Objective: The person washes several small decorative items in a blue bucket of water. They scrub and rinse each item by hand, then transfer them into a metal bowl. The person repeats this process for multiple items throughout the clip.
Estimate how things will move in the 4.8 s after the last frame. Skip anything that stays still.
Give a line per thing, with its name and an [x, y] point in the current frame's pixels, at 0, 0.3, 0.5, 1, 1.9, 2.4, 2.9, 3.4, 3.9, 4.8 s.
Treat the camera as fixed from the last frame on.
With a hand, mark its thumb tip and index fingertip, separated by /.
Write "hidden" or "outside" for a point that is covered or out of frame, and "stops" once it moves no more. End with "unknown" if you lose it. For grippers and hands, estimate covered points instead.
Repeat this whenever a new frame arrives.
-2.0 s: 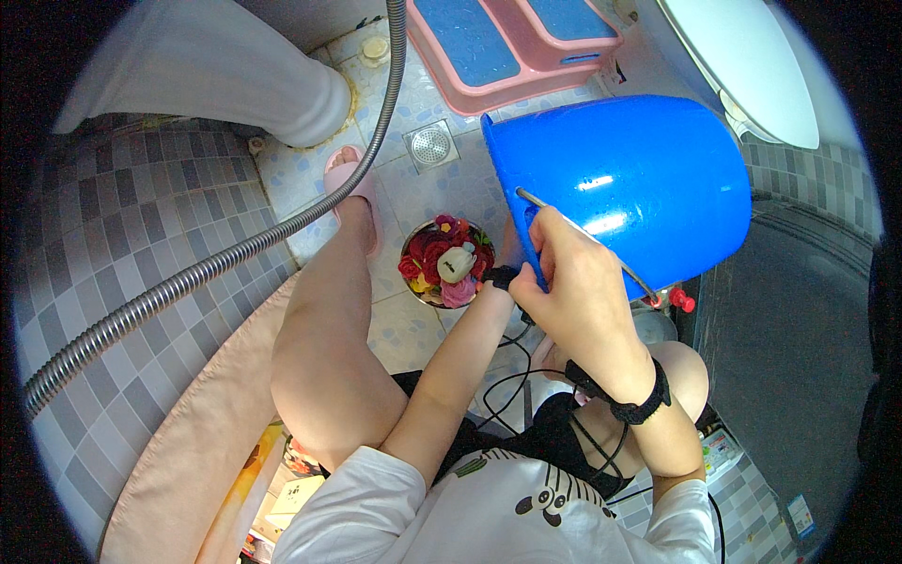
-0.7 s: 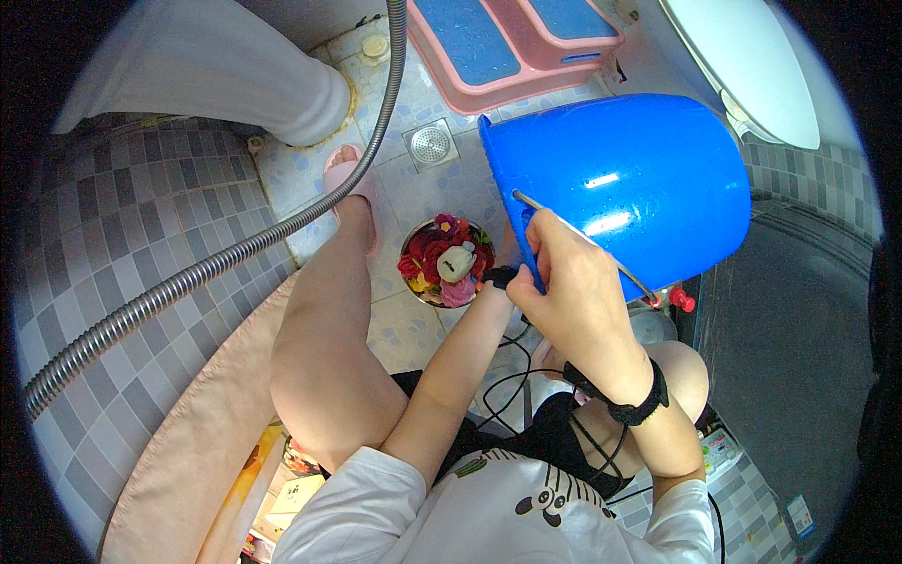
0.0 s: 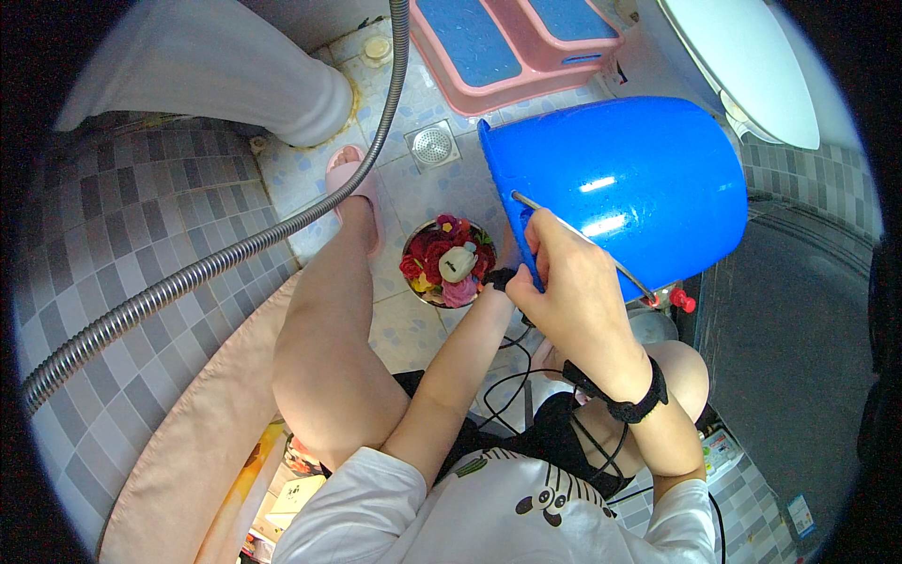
blue plastic bucket: [615, 195] [616, 195] [616, 195] [615, 195] [617, 198] [619, 201] [630, 239] [611, 267] [590, 248] [595, 254]
bunch of pink artificial flowers: hidden hidden hidden hidden hidden hidden [542, 222] [523, 234] [522, 238] [553, 239]
left hand: [514, 205]/[527, 191] [515, 207]/[527, 193] [515, 207]/[526, 192] [516, 209]/[525, 194] [518, 210]/[522, 194] [517, 210]/[519, 194] [523, 201]/[512, 183] [497, 209]/[476, 202] [524, 258]/[491, 212] [529, 277]/[553, 225]
right hand: [529, 268]/[537, 246] [530, 267]/[537, 245] [530, 267]/[538, 246] [529, 269]/[537, 247] [529, 268]/[538, 248] [534, 268]/[543, 246] [596, 253]/[617, 246] [643, 200]/[663, 236] [674, 188]/[656, 192] [686, 240]/[700, 243]

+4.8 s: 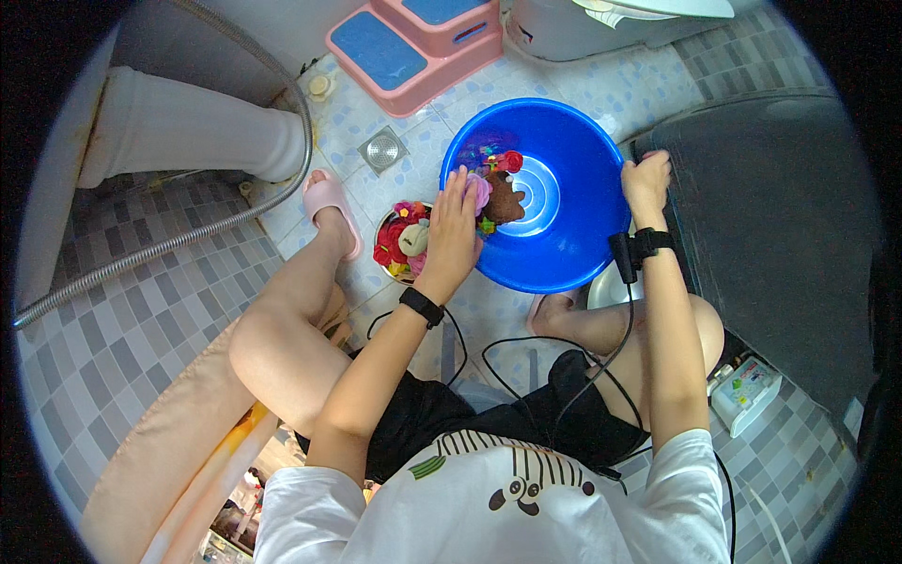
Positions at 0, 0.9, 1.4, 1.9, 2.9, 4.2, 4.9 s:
bunch of pink artificial flowers: [481, 189] [492, 190] [489, 227] [480, 227] [451, 167] [404, 131] [377, 124]
left hand: [474, 231]/[471, 175] [454, 200]/[448, 160] [453, 196]/[449, 163] [459, 192]/[448, 160] [417, 142]/[475, 151] [382, 115]/[437, 147] [372, 117]/[409, 117]
right hand: [629, 155]/[648, 155] [467, 191]/[497, 169] [484, 237]/[476, 220] [487, 242]/[472, 212] [434, 165]/[450, 116] [400, 87]/[395, 122] [373, 79]/[377, 115]

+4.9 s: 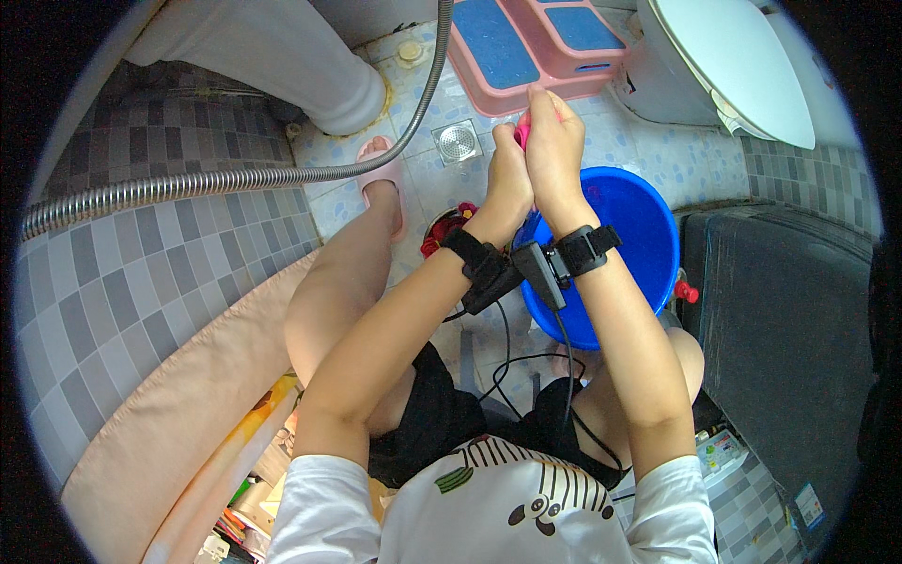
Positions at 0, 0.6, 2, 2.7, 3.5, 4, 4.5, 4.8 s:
brown plush toy: [587, 252] [587, 252] [587, 252] [587, 252] [567, 264] [606, 262] [570, 166] [523, 139]
bunch of pink artificial flowers: [524, 134] [523, 138] [530, 148] [562, 220] [551, 218] stops
left hand: [505, 119]/[540, 135] [502, 117]/[539, 139] [514, 116]/[548, 134] [584, 218]/[553, 206] [589, 252]/[586, 244] [607, 222]/[581, 192] [584, 196]/[591, 201] [549, 190]/[549, 172]
right hand: [536, 87]/[523, 124] [537, 88]/[527, 123] [571, 121]/[534, 123] [599, 228]/[590, 233] [559, 265]/[577, 239] [623, 282]/[614, 228] [598, 194]/[551, 102] [505, 102]/[501, 87]

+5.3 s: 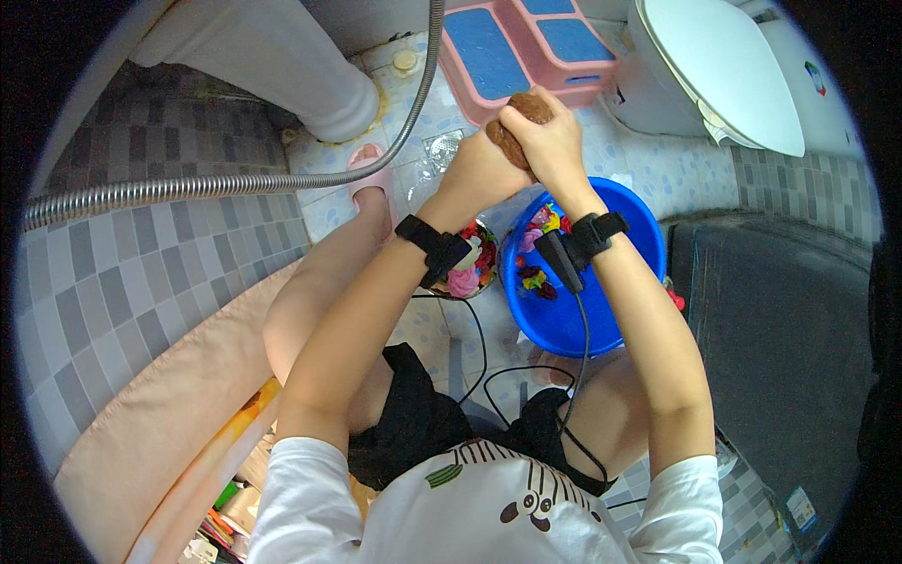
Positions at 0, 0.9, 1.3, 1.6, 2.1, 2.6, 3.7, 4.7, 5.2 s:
brown plush toy: [517, 131] [518, 122] [517, 126] [509, 122] [509, 128] [530, 143] [501, 142] [482, 146] [509, 127]
left hand: [543, 168]/[523, 139] [525, 170]/[519, 143] [535, 157]/[526, 132] [524, 145]/[521, 131] [520, 155]/[515, 143] [546, 188]/[535, 139] [492, 81]/[477, 83] [459, 109]/[468, 126] [486, 86]/[481, 96]
right hand: [501, 109]/[513, 109] [503, 108]/[516, 94] [500, 115]/[517, 100] [488, 115]/[509, 99] [494, 119]/[512, 103] [512, 123]/[523, 114] [531, 99]/[501, 100] [506, 110]/[487, 138] [534, 91]/[514, 108]

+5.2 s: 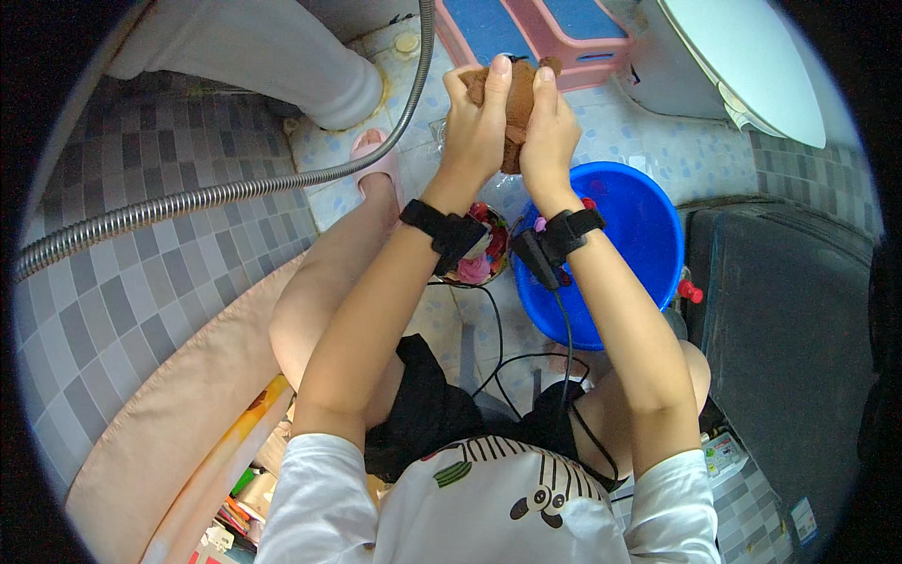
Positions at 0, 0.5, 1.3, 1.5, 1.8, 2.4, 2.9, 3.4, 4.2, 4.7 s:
brown plush toy: [514, 110] [489, 96] [500, 115] [503, 129] [499, 144] [497, 145] [499, 124] [495, 139] [501, 146] [528, 123]
left hand: [487, 67]/[484, 77] [450, 83]/[488, 96] [458, 72]/[477, 107] [466, 86]/[477, 123] [469, 104]/[471, 136] [478, 106]/[471, 140] [467, 73]/[481, 95] [462, 87]/[481, 110] [474, 103]/[484, 124] [502, 77]/[494, 100]
right hand: [541, 70]/[521, 89] [498, 72]/[504, 75] [584, 61]/[532, 60] [586, 75]/[562, 89] [583, 74]/[567, 102] [577, 85]/[552, 105] [516, 68]/[492, 77] [501, 92]/[502, 101] [512, 104]/[517, 114] [546, 80]/[538, 86]

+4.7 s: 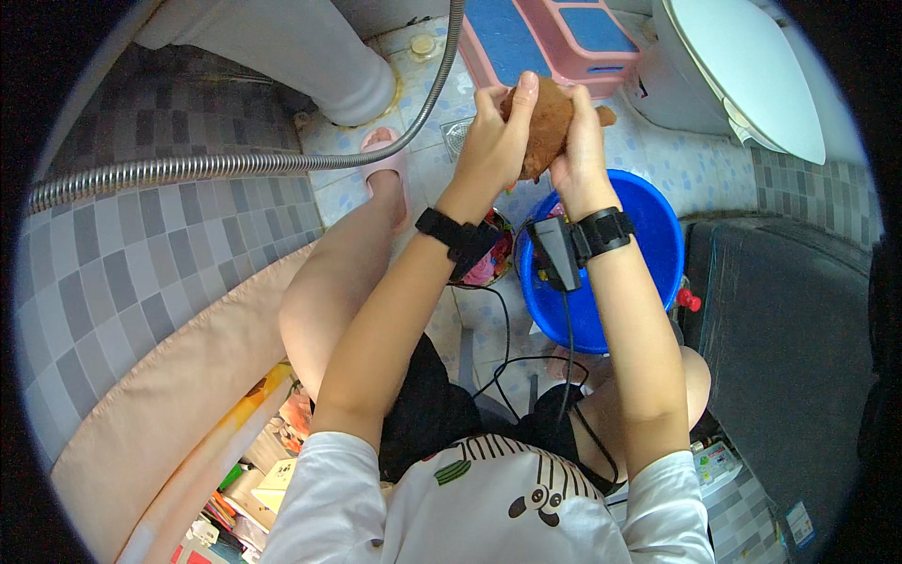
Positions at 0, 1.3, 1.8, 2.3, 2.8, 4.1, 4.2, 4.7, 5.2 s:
brown plush toy: [541, 127] [523, 150] [541, 164] [656, 243] [618, 287] [605, 241] [605, 241] [605, 241] hidden
bunch of dark red artificial flowers: [545, 268] [545, 268] [545, 268] [545, 268] [545, 268] hidden hidden [538, 260] [602, 242]
left hand: [521, 81]/[509, 104] [490, 126]/[504, 158] [480, 132]/[490, 158] [561, 151]/[541, 157] [578, 205]/[560, 202] [604, 216]/[595, 212] [605, 211]/[597, 208] [597, 208]/[585, 206] [638, 236]/[600, 208]
right hand: [560, 87]/[552, 92] [543, 122]/[546, 129] [533, 128]/[536, 134] [634, 137]/[599, 139] [586, 244]/[608, 247] [521, 258]/[515, 243] [517, 255]/[512, 243] [526, 258]/[531, 231] [581, 258]/[592, 230]

